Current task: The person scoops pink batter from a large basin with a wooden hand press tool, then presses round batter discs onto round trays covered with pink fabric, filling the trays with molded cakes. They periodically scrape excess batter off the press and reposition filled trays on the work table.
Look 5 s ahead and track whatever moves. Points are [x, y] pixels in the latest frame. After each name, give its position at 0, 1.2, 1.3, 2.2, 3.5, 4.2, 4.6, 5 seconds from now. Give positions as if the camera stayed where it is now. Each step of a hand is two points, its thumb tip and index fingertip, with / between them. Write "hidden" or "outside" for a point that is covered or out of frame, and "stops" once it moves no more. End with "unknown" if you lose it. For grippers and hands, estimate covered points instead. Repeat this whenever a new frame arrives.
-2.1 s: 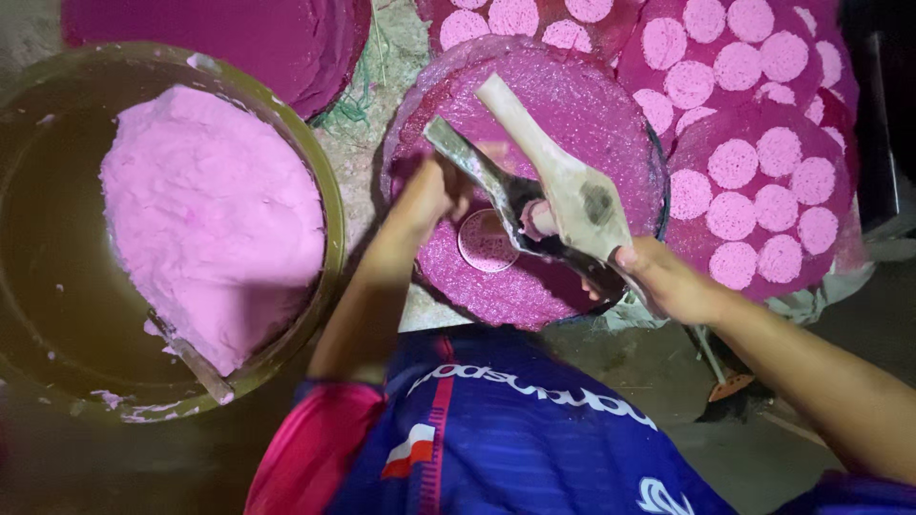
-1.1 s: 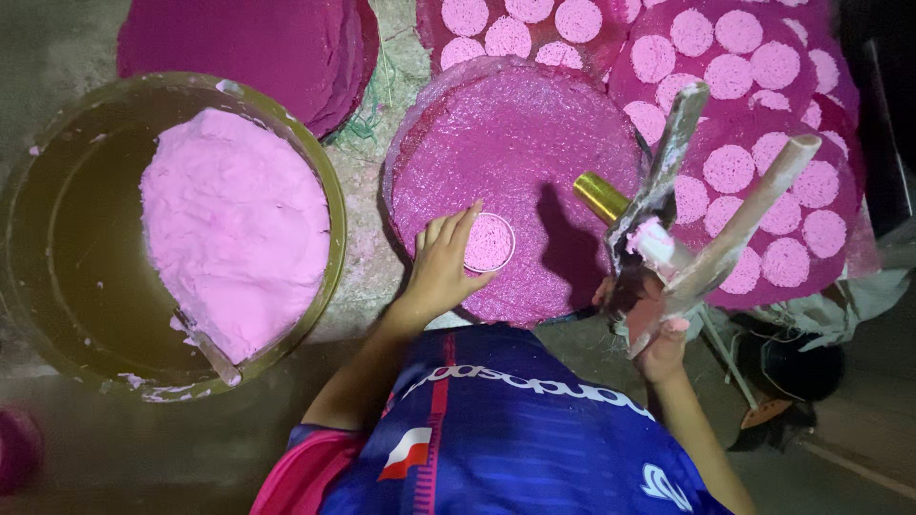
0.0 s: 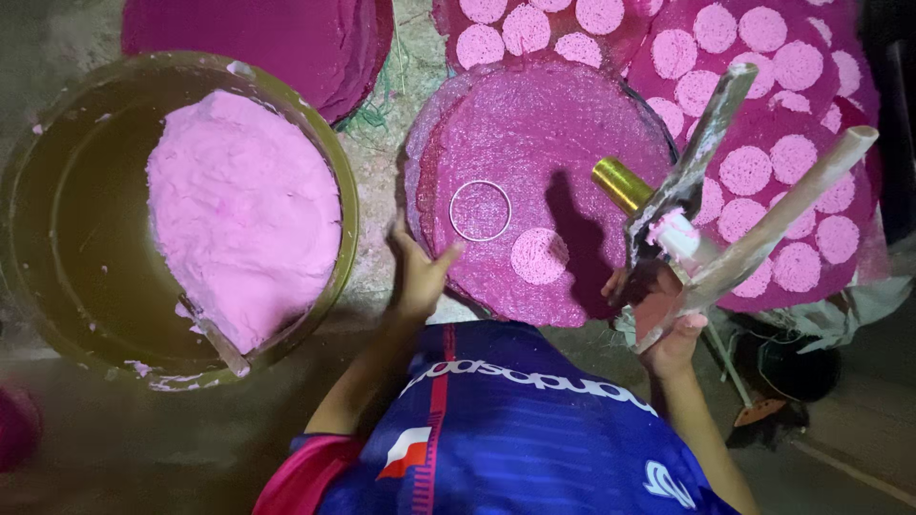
wooden hand press with brass nozzle: [687, 236] [540, 254] [544, 248] [520, 175] [546, 177] [738, 233] [728, 229] [694, 224]
thin white ring mold: [479, 210] [479, 210] [479, 210] [479, 210] [479, 210] [479, 210] [488, 174] [492, 204]
round tray with magenta mesh sheets: [541, 189] [538, 169] [538, 169] [538, 169] [538, 169] [550, 180] stops
left hand: [457, 241]/[416, 205] [460, 179]/[489, 134] [419, 154]/[491, 108] [416, 108]/[435, 110] [455, 157]/[456, 119] [459, 165]/[394, 114] [472, 224]/[475, 206] [490, 242]/[495, 226]
right hand: [704, 327]/[630, 270] [625, 272]/[567, 292] [621, 257]/[566, 292] [572, 205]/[597, 251] [611, 238]/[578, 244] [758, 317]/[686, 274] [751, 304]/[687, 264] [715, 293]/[654, 262]

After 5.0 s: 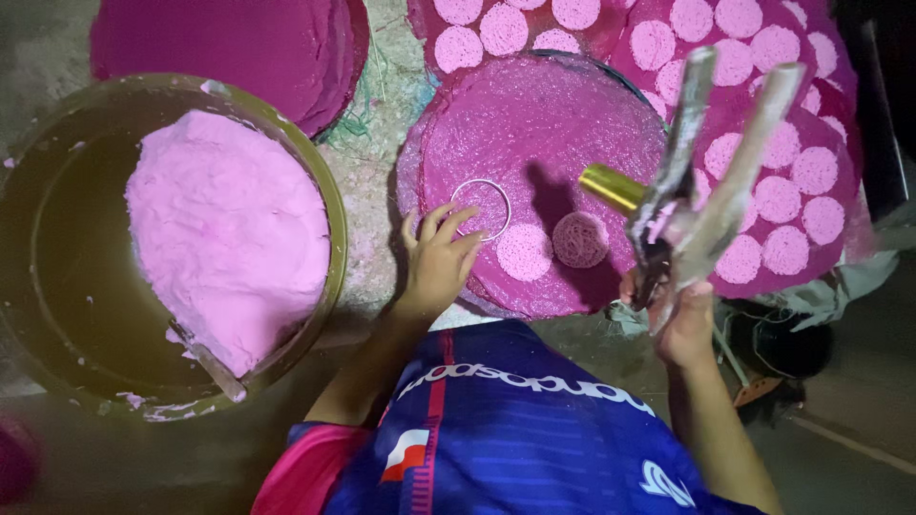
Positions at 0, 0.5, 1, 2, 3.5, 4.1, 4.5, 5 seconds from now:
wooden hand press with brass nozzle: [683, 219] [502, 187] [492, 185] [482, 169] [488, 280] [325, 419] [258, 286] [276, 237]
thin white ring mold: [479, 210] [484, 139] stops
left hand: [481, 247]/[485, 231] [362, 109]/[408, 125] [371, 126]/[401, 144] [365, 97]/[391, 118] [499, 323]/[558, 251] [284, 406]/[325, 383] [180, 320]/[216, 295] [260, 299]/[268, 285]
right hand: [707, 287]/[645, 258] [563, 201]/[583, 255] [534, 199]/[560, 217] [525, 184]/[539, 188] [589, 338]/[625, 284] [366, 468]/[412, 419] [406, 269]/[390, 248] [223, 284]/[163, 291]

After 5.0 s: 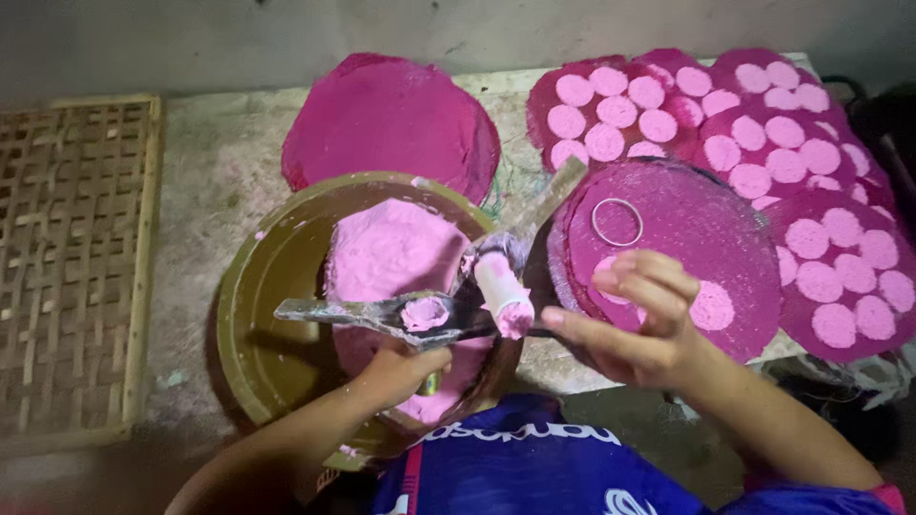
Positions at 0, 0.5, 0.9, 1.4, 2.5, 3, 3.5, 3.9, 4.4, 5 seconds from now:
wooden hand press with brass nozzle: [458, 300] [425, 299] [288, 247] [269, 251] [258, 311] [287, 328] [407, 348] [381, 330] [351, 313] [262, 280]
flat wooden spatula: [386, 416] [386, 416] [386, 416] [352, 385] [430, 353] [489, 403] [453, 383] [457, 359] [390, 341] [356, 328]
left hand: [445, 356]/[446, 344] [423, 345]/[421, 322] [329, 299]/[327, 282] [307, 277]/[298, 267] [303, 334]/[295, 324] [328, 337]/[306, 321] [435, 357]/[412, 327] [394, 344]/[370, 293] [377, 330]/[361, 298] [292, 299]/[216, 256]
right hand: [557, 317]/[545, 317] [539, 306]/[479, 328] [470, 326]/[438, 301] [375, 411]/[385, 405] [475, 350]/[448, 346] [542, 401]/[512, 387] [471, 398]/[458, 372] [424, 373]/[425, 358] [431, 344]/[401, 324] [377, 345]/[350, 313]

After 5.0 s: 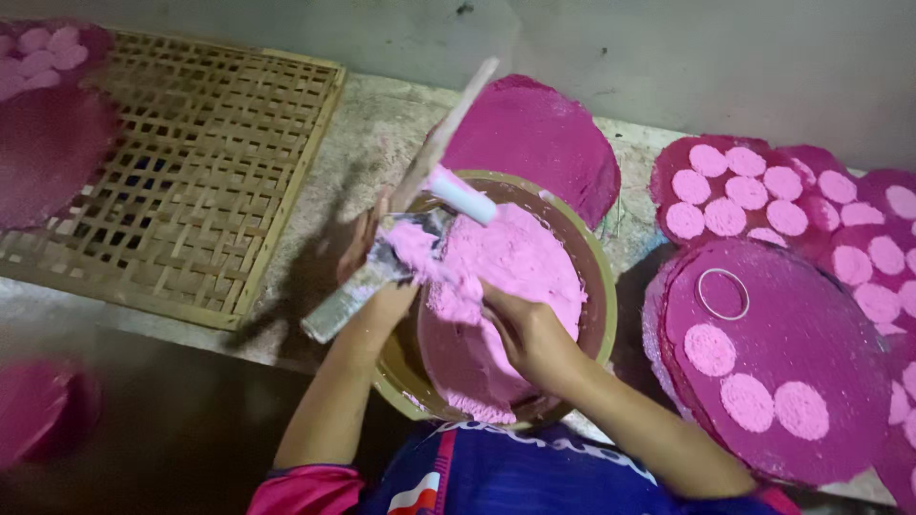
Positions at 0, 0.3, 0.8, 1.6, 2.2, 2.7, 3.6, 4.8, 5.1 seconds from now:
wooden hand press with brass nozzle: [412, 229] [424, 220] [463, 222] [870, 474] [893, 438] outside outside [885, 416] [822, 422]
flat wooden spatula: [472, 296] [483, 263] [489, 403] stops
round tray with magenta mesh sheets: [769, 358] [769, 358] [769, 358] [769, 358] [735, 348] [763, 347] [730, 341] [784, 348] [784, 348]
left hand: [428, 253]/[388, 197] [434, 244]/[411, 205] [461, 290]/[474, 279] [846, 488]/[837, 463] [712, 297]/[681, 258] [704, 390]/[679, 331] [684, 405]/[680, 389] [713, 394]/[650, 340] [737, 287]/[809, 283]
right hand: [488, 316]/[475, 280] [502, 288]/[493, 267] [574, 328]/[558, 271] outside outside/[875, 470] outside/[891, 474] outside/[913, 465] outside/[850, 470] [876, 447]/[803, 470]

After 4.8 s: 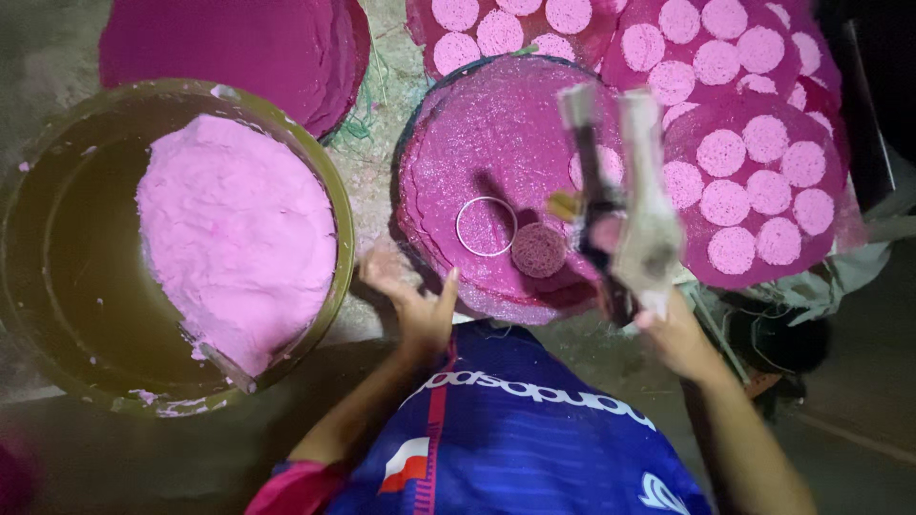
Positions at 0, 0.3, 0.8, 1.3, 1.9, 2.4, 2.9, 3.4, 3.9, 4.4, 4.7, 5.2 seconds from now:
wooden hand press with brass nozzle: [620, 222] [526, 264] [475, 192] [491, 177] [492, 172] [480, 172] [662, 176] [706, 193] [642, 183] [476, 168] [477, 180] [464, 166]
thin white ring mold: [485, 226] [485, 226] [485, 226] [485, 226] [485, 226] [485, 226] [482, 208] [466, 179] [474, 202] stops
left hand: [458, 263]/[379, 232] [364, 153]/[456, 115] [347, 127]/[375, 139] [376, 104]/[400, 118] [371, 102]/[401, 116] [371, 112]/[405, 100] [486, 243]/[465, 153] [442, 211]/[427, 170] [471, 228]/[462, 191] [364, 96]/[384, 116] [371, 114]/[384, 134] [355, 90]/[370, 115]
right hand: [637, 314]/[605, 283] [597, 263]/[558, 302] [532, 211]/[556, 256] [537, 197]/[561, 215] [543, 191]/[566, 231] [547, 205]/[537, 213] [712, 250]/[633, 240] [750, 265]/[668, 242] [691, 238]/[623, 243] [529, 174]/[553, 213] [518, 184]/[544, 213] [503, 177]/[520, 189]

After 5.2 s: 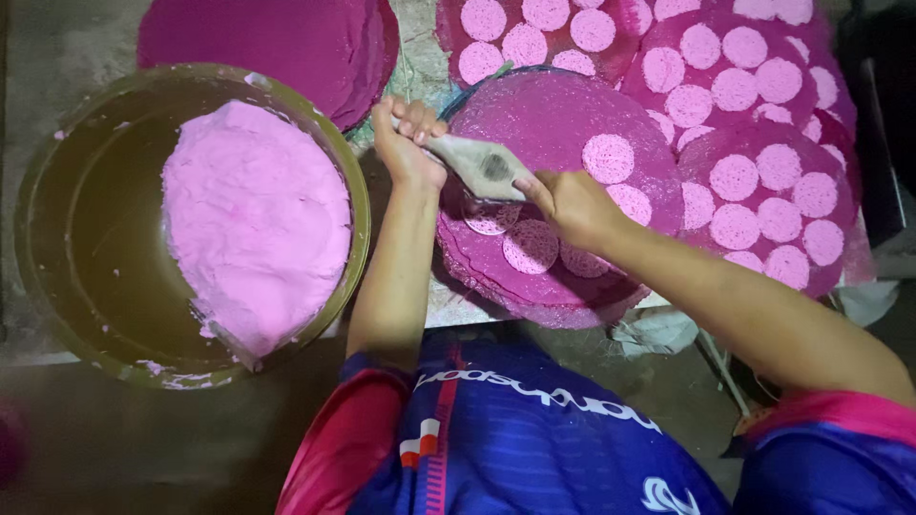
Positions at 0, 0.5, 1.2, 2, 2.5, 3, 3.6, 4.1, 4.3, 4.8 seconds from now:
wooden hand press with brass nozzle: [484, 167] [569, 115] [736, 196] [760, 193] [464, 435] [241, 467] [104, 244] [58, 260] [52, 255] [24, 259]
flat wooden spatula: [235, 346] [235, 346] [235, 346] [235, 346] [235, 346] [235, 346] [235, 346] [183, 254] [158, 220] [218, 295]
left hand: [385, 86]/[397, 111] [479, 121]/[498, 112] [527, 199]/[524, 194] [482, 236]/[507, 221] [511, 398]/[528, 374] [207, 445]/[236, 419] [116, 309]/[146, 297] [102, 278]/[74, 260] [97, 274]/[68, 257] [66, 272]/[21, 253]
right hand: [521, 181]/[536, 195] [627, 143]/[630, 168] [771, 263]/[703, 267] [788, 269]/[731, 262] [585, 464]/[612, 390] outside/[307, 479] [188, 254]/[134, 222] [222, 261]/[228, 253] [211, 225]/[202, 216] [273, 314]/[259, 287]

